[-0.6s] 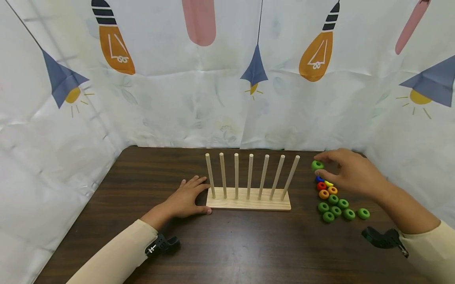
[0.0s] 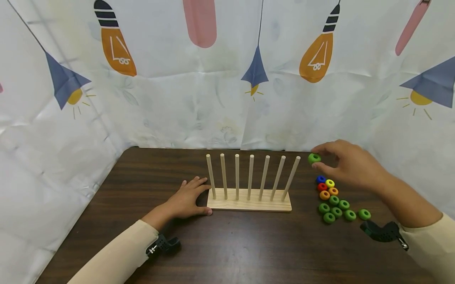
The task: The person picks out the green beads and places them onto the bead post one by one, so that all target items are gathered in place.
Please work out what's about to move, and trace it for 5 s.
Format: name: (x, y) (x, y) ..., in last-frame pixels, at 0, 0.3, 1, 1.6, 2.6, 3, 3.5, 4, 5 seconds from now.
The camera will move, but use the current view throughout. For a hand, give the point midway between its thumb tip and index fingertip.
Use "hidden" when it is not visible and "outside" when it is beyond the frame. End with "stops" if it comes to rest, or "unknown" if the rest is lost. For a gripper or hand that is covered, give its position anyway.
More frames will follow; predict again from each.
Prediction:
green wooden bead: (314, 159) (312, 156) (305, 151) (298, 149) (284, 151) (278, 152) (272, 151) (265, 151) (252, 150)
right hand: (305, 162) (303, 159) (296, 154) (288, 153) (274, 154) (268, 156) (261, 154) (254, 154) (241, 153)

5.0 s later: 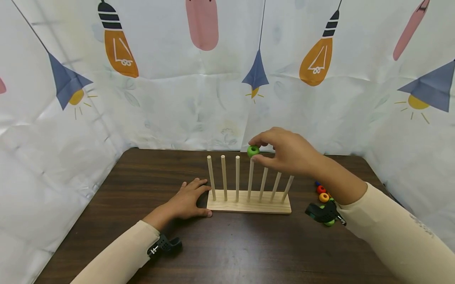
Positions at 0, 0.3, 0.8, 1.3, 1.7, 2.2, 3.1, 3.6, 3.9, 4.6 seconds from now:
green wooden bead: (253, 151) (249, 153) (242, 153) (237, 153) (232, 153) (225, 153) (216, 154) (211, 154) (209, 155) (214, 197)
right hand: (242, 155) (237, 156) (231, 156) (224, 156) (218, 156) (212, 156) (202, 156) (198, 156) (196, 157) (198, 161)

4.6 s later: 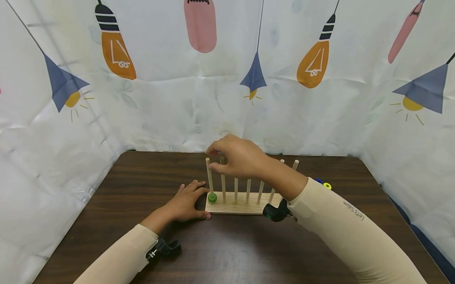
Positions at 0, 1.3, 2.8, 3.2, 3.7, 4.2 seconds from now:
right hand: (197, 162) (263, 162) (309, 183) (316, 189) (328, 197) (338, 202)

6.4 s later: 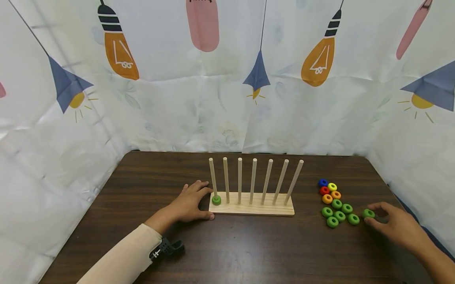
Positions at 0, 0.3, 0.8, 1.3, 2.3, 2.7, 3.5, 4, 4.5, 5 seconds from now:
green wooden bead: (368, 215) (368, 208) (366, 198) (364, 192) (356, 180) (352, 176) (343, 167) (337, 162) (330, 159) (324, 156)
right hand: (359, 215) (358, 209) (355, 201) (352, 194) (346, 182) (342, 178) (333, 169) (326, 164) (320, 161) (314, 159)

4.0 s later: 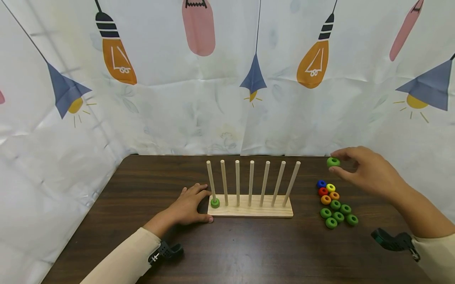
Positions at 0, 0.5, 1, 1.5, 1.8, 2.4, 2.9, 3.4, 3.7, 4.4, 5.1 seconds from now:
green wooden bead: (333, 163) (326, 160) (320, 157) (315, 155) (311, 154) (305, 154) (301, 153) (299, 151) (295, 151) (285, 150) (275, 151)
right hand: (323, 165) (316, 162) (310, 160) (304, 158) (301, 157) (295, 156) (291, 155) (288, 154) (284, 154) (274, 154) (264, 154)

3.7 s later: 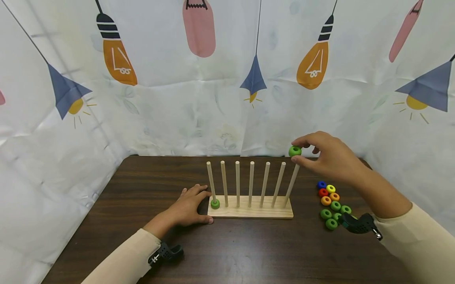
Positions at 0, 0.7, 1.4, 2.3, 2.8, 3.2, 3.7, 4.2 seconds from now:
green wooden bead: (295, 151) (285, 151) (275, 151) (266, 152) (259, 152) (255, 152) (249, 152) (244, 152)
right hand: (284, 154) (274, 154) (264, 155) (254, 154) (248, 155) (243, 155) (237, 155) (232, 156)

